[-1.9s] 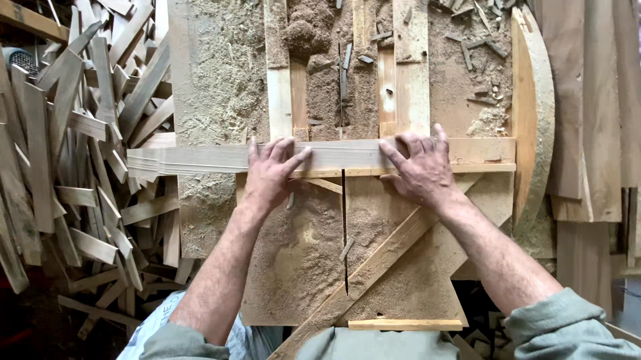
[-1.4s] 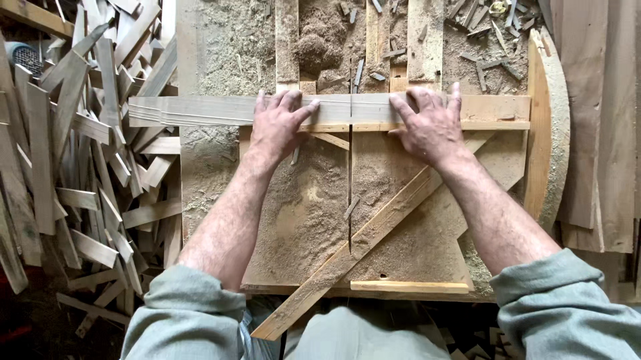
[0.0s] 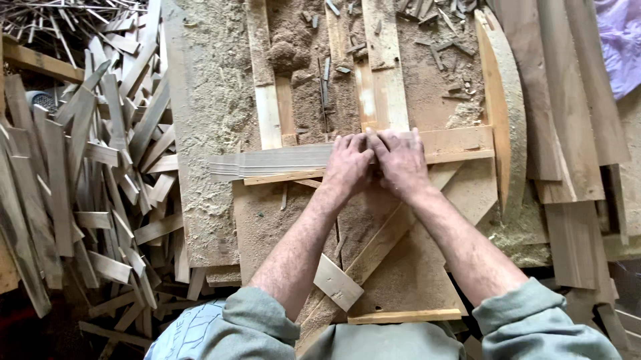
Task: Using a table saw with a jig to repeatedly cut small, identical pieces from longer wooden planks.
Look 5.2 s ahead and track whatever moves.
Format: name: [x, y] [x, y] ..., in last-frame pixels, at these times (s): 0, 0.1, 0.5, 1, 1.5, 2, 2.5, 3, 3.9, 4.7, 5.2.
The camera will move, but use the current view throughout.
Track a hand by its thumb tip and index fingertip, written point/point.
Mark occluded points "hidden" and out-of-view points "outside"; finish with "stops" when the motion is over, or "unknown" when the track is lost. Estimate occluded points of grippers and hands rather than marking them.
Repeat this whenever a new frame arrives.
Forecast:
wooden crosscut sled jig: [361, 215] [361, 215] [355, 192] [353, 182] [358, 222] [358, 222] [355, 206] [353, 163] [360, 228] stops
long pale grooved plank: [312, 158] [314, 158] [312, 128] [268, 124] [303, 163] [351, 157] [350, 140] [306, 98] hidden hidden hidden
short pale wood piece: [333, 280] [333, 280] [333, 280] [333, 280] [333, 280] [333, 280] [333, 280] [333, 280] [333, 280] [292, 285] [249, 302]
short pale wood piece: hidden hidden hidden [374, 112] [332, 257] [329, 261] [329, 261] [329, 261] [329, 261] [289, 276] [253, 285]
short pale wood piece: hidden hidden hidden hidden hidden hidden hidden [365, 89] [375, 251] [300, 297] [239, 316]
left hand: [372, 170]/[372, 158] [358, 177]/[364, 150] [299, 159]/[298, 129] [296, 149]/[299, 118] [333, 180]/[335, 158] [379, 163]/[379, 154] [305, 180]/[302, 148] [297, 130]/[300, 103] [197, 59]/[210, 48] [323, 288]/[310, 275] [264, 320]/[239, 315]
right hand: [381, 182]/[368, 133] [374, 170]/[366, 136] [374, 141]/[364, 111] [366, 123]/[362, 100] [351, 248]/[354, 236] [383, 182]/[382, 146] [381, 153]/[372, 128] [377, 113]/[367, 85] [393, 252]/[383, 246] [326, 301]/[323, 273] [379, 326]/[378, 299]

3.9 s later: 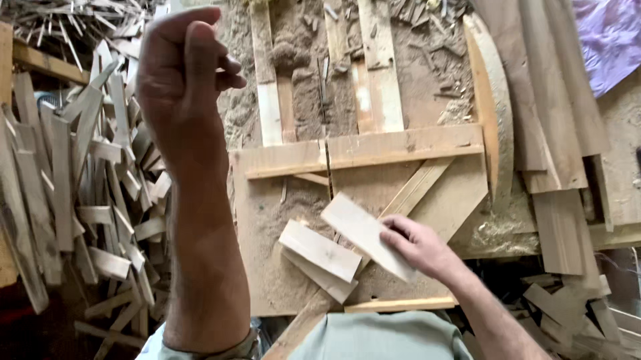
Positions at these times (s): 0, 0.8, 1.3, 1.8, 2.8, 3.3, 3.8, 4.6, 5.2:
short pale wood piece: [320, 277] [288, 266] [243, 289] outside hidden hidden hidden hidden hidden
short pale wood piece: [319, 250] [290, 269] [239, 292] outside hidden hidden hidden hidden hidden
short pale wood piece: [367, 235] [294, 276] [235, 299] outside hidden hidden hidden hidden hidden
long grey-brown plank: [516, 85] [516, 85] [516, 85] [516, 85] [516, 85] [516, 85] [516, 85] [511, 79] [235, 191]
left hand: [205, 31]/[217, 24] [317, 267]/[305, 255] [259, 302]/[235, 300] outside outside outside [310, 343]/[318, 347] [344, 294]/[348, 298] [239, 201]/[278, 166]
right hand: [383, 235]/[374, 231] [320, 281]/[317, 252] [370, 307]/[369, 281] outside/[345, 344] outside outside [495, 322]/[492, 306] [543, 145]/[550, 135] [393, 250]/[375, 238]

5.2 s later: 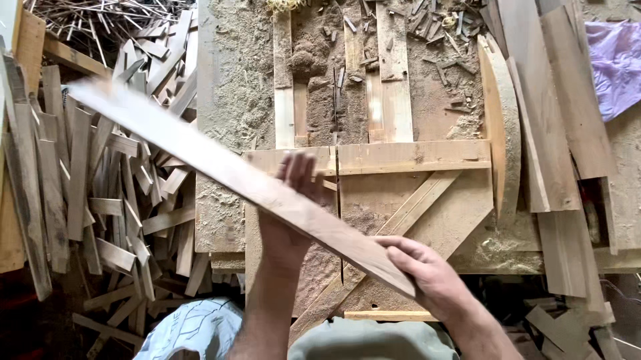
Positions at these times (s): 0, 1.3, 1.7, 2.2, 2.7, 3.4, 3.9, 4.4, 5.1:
wooden crosscut sled jig: [359, 222] [359, 222] [361, 218] [360, 164] [358, 218] [362, 220] [356, 214] [356, 165] [358, 223]
long grey-brown plank: [245, 185] [233, 155] [239, 145] [238, 95] [238, 150] [319, 150] [309, 141] [270, 102] [269, 156]
short brown wood piece: hidden hidden hidden hidden hidden hidden hidden [377, 109] [383, 163]
left hand: [252, 190]/[290, 160] [314, 187]/[322, 159] [315, 185]/[324, 155] [313, 134]/[321, 107] [315, 187]/[324, 158] [395, 172]/[394, 165] [302, 185]/[309, 154] [301, 137]/[310, 112] [309, 182]/[314, 159]
right hand: [395, 250]/[378, 239] [344, 165]/[347, 164] [391, 172]/[394, 163] [389, 121]/[392, 111] [397, 174]/[395, 170] [394, 184]/[402, 138] [378, 172]/[373, 141] [381, 125]/[375, 95] [386, 163]/[389, 158]

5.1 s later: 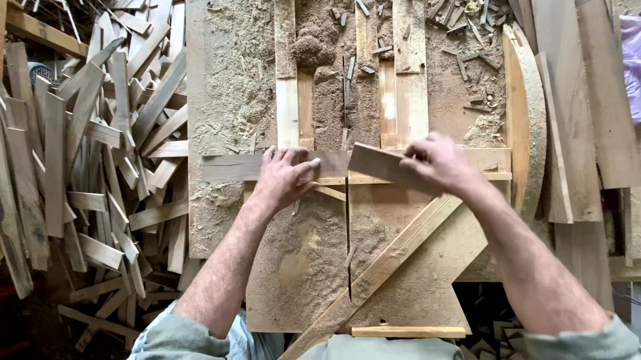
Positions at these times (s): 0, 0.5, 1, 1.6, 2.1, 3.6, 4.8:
wooden crosscut sled jig: [368, 235] [369, 229] [369, 232] [368, 176] [370, 208] [370, 236] [370, 236]
long grey-brown plank: [274, 167] [352, 162] [360, 164] [314, 111] [313, 140] hidden hidden
short brown wood piece: [394, 168] [334, 280] stops
short brown wood piece: hidden hidden hidden [389, 111] [390, 136] [363, 275] [362, 264]
plank with dark-stained end: [555, 138] [555, 138] [555, 138] [555, 138] [555, 138] [620, 183] [246, 191]
left hand: [314, 188]/[319, 164] [394, 181]/[394, 165] [347, 194]/[345, 160] [307, 140]/[314, 110] [307, 161]/[308, 131] [383, 263]/[384, 250] [290, 200]/[297, 169]
right hand: [399, 171]/[402, 164] [408, 240]/[409, 227] [389, 183]/[385, 149] [395, 123]/[385, 93] [393, 138]/[393, 117] outside [392, 270]/[386, 250]

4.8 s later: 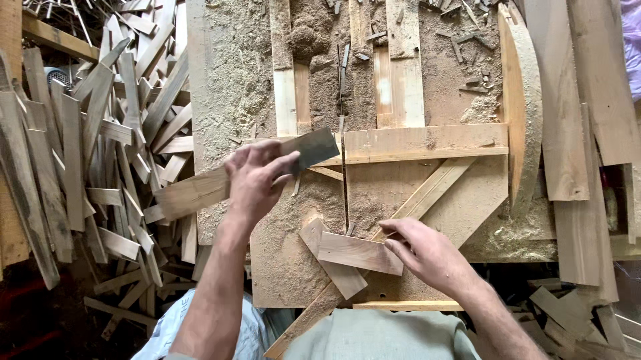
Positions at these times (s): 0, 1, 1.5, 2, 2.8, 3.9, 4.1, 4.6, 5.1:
wooden crosscut sled jig: [366, 210] [369, 211] [369, 183] [368, 154] [373, 211] [373, 211] [373, 211] [373, 211] [368, 188]
plank with dark-stained end: [247, 174] [272, 151] [270, 119] [270, 91] [340, 144] [338, 140] [351, 142] [351, 146] [345, 124]
left hand: [289, 181]/[294, 150] [314, 177]/[322, 143] [311, 146]/[319, 111] [312, 119]/[319, 85] [393, 161]/[394, 135] [382, 157]/[388, 134] [397, 150]/[402, 132] [392, 162]/[391, 140] [312, 155]/[313, 126]
right hand: [386, 244]/[380, 226] [383, 171]/[386, 154] [380, 132]/[385, 124] [380, 105]/[385, 97] [443, 197]/[439, 191] [457, 231]/[452, 223] [451, 205]/[447, 195] [397, 166]/[389, 123] [397, 138]/[385, 109]

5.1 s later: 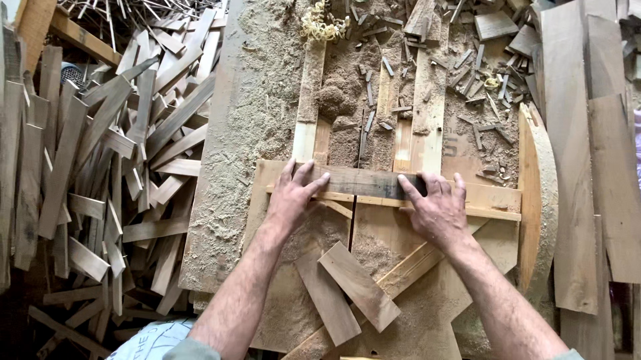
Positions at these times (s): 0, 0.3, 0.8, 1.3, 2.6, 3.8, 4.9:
wooden crosscut sled jig: [371, 250] [373, 221] [371, 259] [375, 283] stops
short brown wood piece: [327, 298] [327, 298] [327, 298] [327, 298] [327, 298] [307, 297] [294, 340]
short brown wood piece: [359, 286] [359, 286] [359, 286] [359, 286] [359, 286] [375, 332] outside
plank with dark-stained end: [359, 182] [364, 151] [323, 185] [320, 201] [393, 209] hidden hidden
short dark-stained wood piece: hidden hidden [398, 191] [356, 287] [348, 340] [332, 317] outside
left hand: [320, 208]/[327, 179] [321, 177]/[329, 152] [316, 212]/[326, 187] [313, 230]/[325, 200] [326, 245]/[323, 225] [329, 313]/[314, 304] outside
right hand: [410, 207]/[404, 177] [410, 175]/[403, 146] [402, 200]/[404, 179] [372, 305]/[376, 303] [394, 229]/[398, 197] [376, 316]/[379, 318] outside

